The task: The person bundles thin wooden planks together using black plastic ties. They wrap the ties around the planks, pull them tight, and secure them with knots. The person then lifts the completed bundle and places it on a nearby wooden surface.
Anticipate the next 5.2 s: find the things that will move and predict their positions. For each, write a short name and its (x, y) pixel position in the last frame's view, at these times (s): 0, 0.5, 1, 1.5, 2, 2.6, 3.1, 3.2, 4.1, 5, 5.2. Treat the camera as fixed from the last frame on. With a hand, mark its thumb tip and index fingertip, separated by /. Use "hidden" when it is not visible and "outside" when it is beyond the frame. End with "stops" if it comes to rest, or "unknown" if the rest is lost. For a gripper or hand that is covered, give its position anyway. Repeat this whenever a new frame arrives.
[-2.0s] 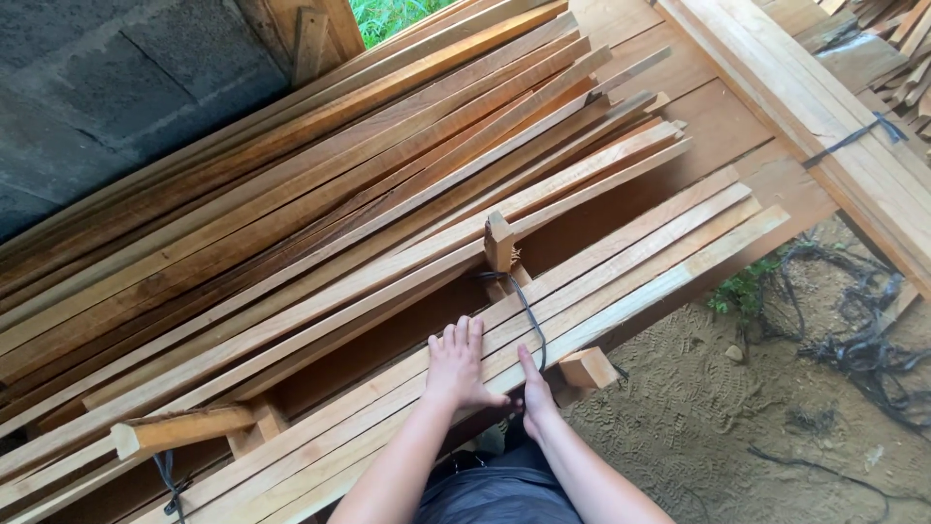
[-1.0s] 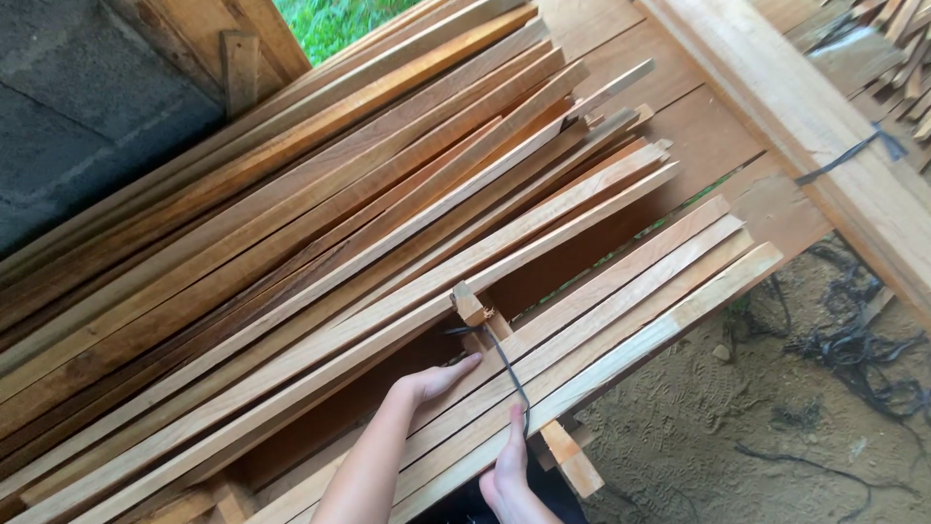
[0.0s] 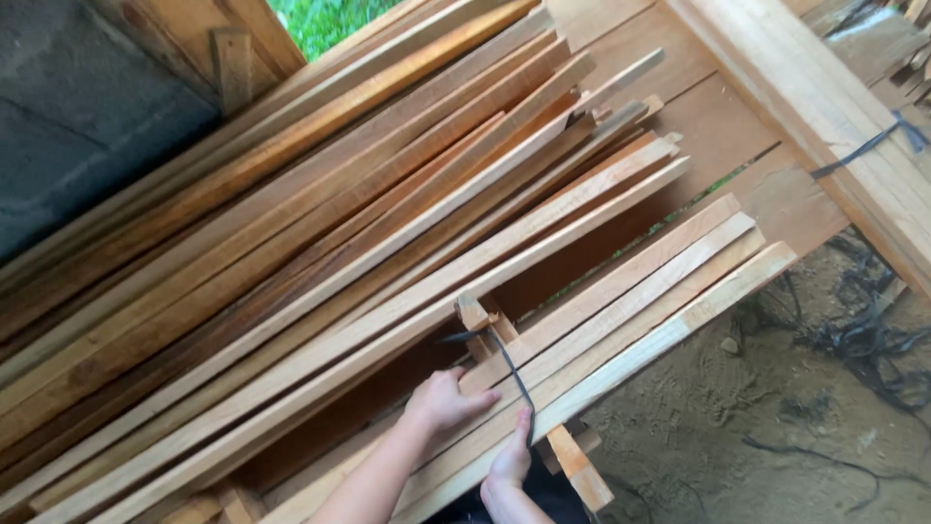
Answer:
bundle of thin pale wooden planks: (463, 440) (456, 439) (450, 438) (439, 442) stops
black plastic tie: (511, 367) (511, 367) (511, 367) (513, 397) (494, 432) (530, 473) (494, 427) (485, 416) (432, 348) (427, 358) (478, 440)
left hand: (497, 398)/(464, 376) (496, 404)/(468, 367) (486, 487)/(458, 390) (484, 486)/(460, 390) (486, 488)/(463, 392) (489, 490)/(461, 391) (464, 423)/(445, 382) (429, 378)/(427, 380) (439, 351)/(446, 365) (441, 345)/(441, 370) (438, 346)/(443, 372)
right hand: (529, 419)/(511, 418) (527, 410)/(508, 412) (531, 403)/(513, 401) (506, 438)/(505, 440) (530, 461)/(519, 453) (543, 477)/(540, 466) (512, 435)/(505, 421) (521, 428)/(501, 421) (519, 450)/(508, 451) (501, 473)/(514, 489) (466, 418)/(472, 435)

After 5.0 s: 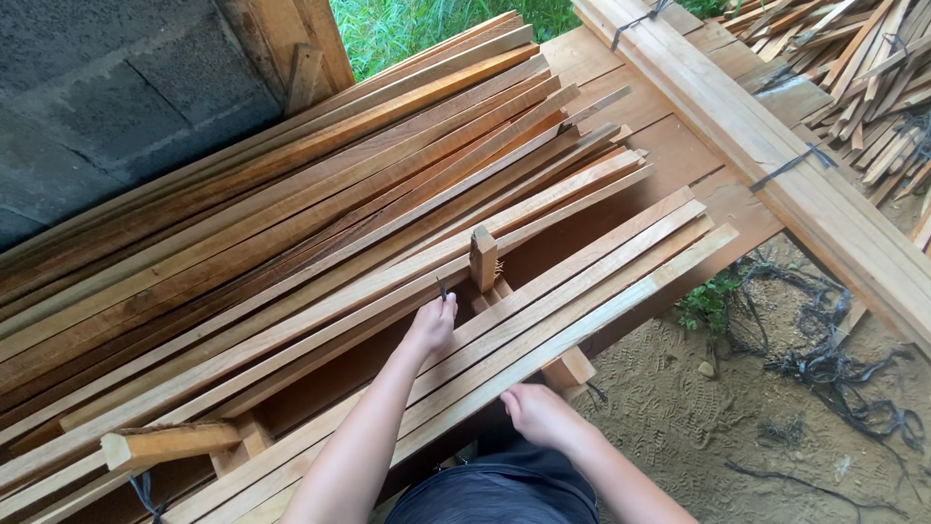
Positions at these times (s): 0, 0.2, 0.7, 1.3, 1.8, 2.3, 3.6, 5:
black plastic tie: (444, 293) (485, 366) (472, 341) (455, 318) (443, 307) (445, 309) (442, 321) (446, 318)
left hand: (452, 296)/(450, 321) (449, 299)/(451, 325) (448, 302)/(460, 326) (437, 298)/(445, 318) (451, 310)/(448, 319) (447, 303)/(427, 298) (450, 324)/(453, 329) (448, 313)/(456, 322)
right hand: (504, 395)/(514, 413) (475, 346)/(478, 365) (460, 300)/(460, 321) (462, 338)/(457, 341) (452, 323)/(451, 332) (451, 315)/(454, 332) (455, 326)/(454, 321) (454, 319)/(445, 312)

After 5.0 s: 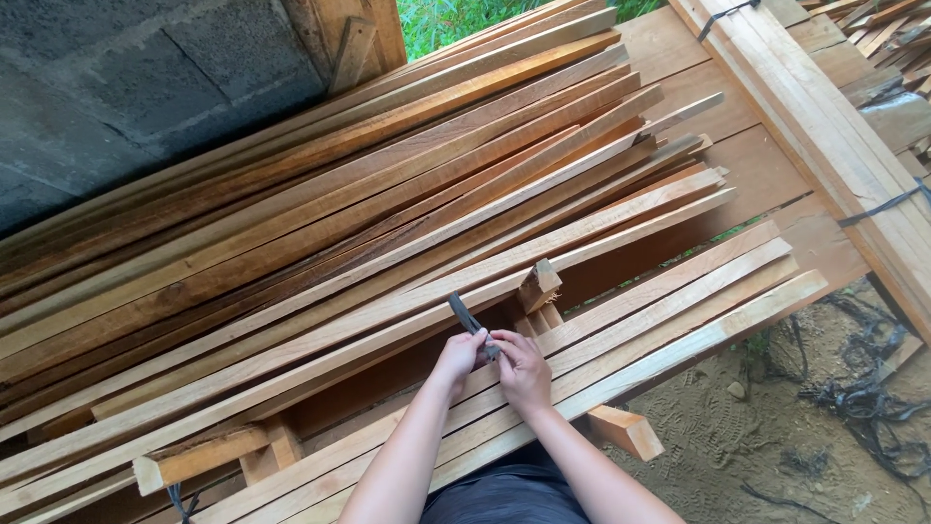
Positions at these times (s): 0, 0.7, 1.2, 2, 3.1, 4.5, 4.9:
black plastic tie: (484, 341) (492, 363) (495, 358) (492, 353) (492, 365) (500, 353) (499, 349)
left hand: (485, 331)/(492, 341) (481, 329)/(486, 336) (497, 344)/(502, 356) (489, 329)/(493, 346) (484, 335)/(491, 344) (499, 460)/(485, 379) (477, 352)/(478, 341)
right hand: (498, 351)/(489, 342) (506, 388)/(499, 383) (503, 375)/(501, 374) (492, 372)/(502, 370) (495, 397)/(499, 395) stops

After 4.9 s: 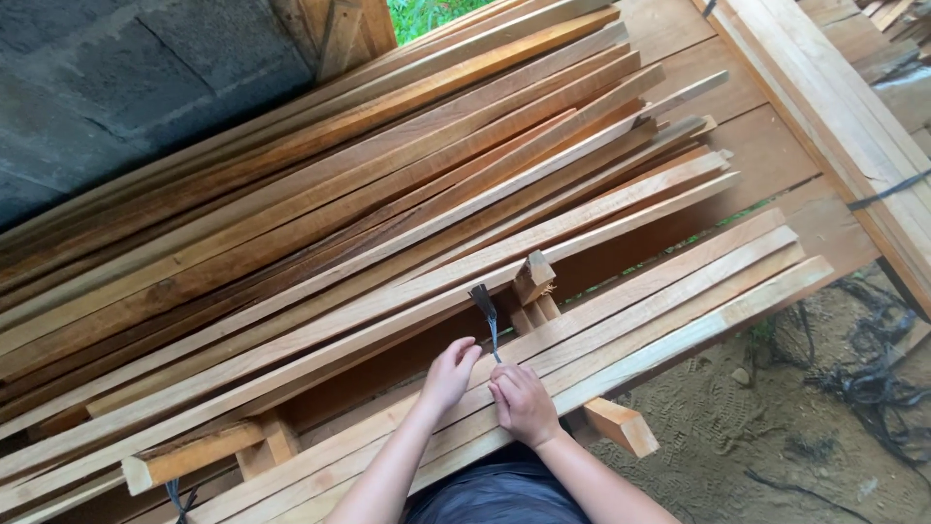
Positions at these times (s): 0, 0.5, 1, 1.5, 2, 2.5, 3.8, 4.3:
left hand: (474, 346)/(476, 334) (493, 330)/(497, 340) (484, 324)/(490, 335) (484, 332)/(489, 337) (473, 322)/(483, 330) (490, 339)/(502, 320) (489, 342)/(493, 341) (493, 344)/(492, 343)
right hand: (490, 386)/(494, 385) (488, 384)/(493, 383) (503, 379)/(500, 389) (496, 396)/(497, 392) (495, 339)/(494, 341) (491, 339)/(489, 342) (492, 345)/(501, 342) (500, 350)/(495, 343)

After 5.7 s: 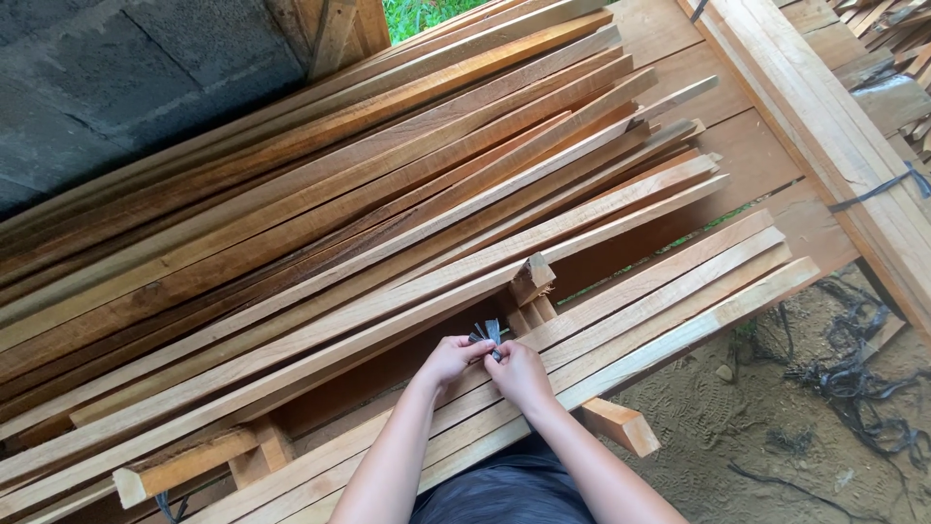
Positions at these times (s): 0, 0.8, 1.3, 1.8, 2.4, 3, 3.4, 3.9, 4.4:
black plastic tie: (492, 342) (492, 355) (492, 350) (493, 343) (496, 357) stops
left hand: (490, 344)/(493, 348) (487, 330)/(488, 338) (487, 326)/(486, 335) (488, 327)/(487, 331) (487, 336)/(488, 335) (501, 361)/(497, 363) (501, 360)/(496, 360) (492, 436)/(454, 380) (475, 473)/(456, 392)
right hand: (485, 356)/(493, 364) (503, 382)/(513, 393) (503, 382)/(513, 390) (494, 354)/(505, 342) (488, 331)/(491, 332) (483, 324)/(485, 331) (481, 322)/(483, 331) (493, 400)/(512, 351) (492, 409)/(510, 357)

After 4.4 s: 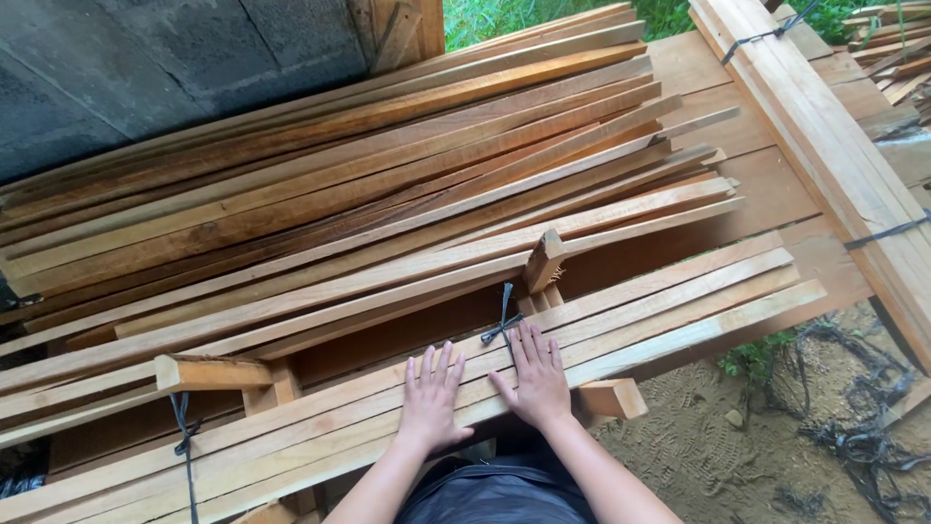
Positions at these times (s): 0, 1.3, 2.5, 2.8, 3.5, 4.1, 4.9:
bundle of thin pale wooden planks: (474, 378) (482, 382) (436, 401) (434, 396) (359, 436) (315, 466) (351, 435)
left hand: (468, 435)/(460, 355) (537, 331)/(496, 337) (427, 458)/(401, 391) (428, 451)/(404, 388) outside (191, 521)/outside outside
right hand: (492, 374)/(514, 329) (542, 361)/(527, 371) (388, 377)/(436, 370) (387, 372)/(429, 369) (223, 469)/(247, 415) (183, 489)/(219, 480) (283, 447)/(275, 417)

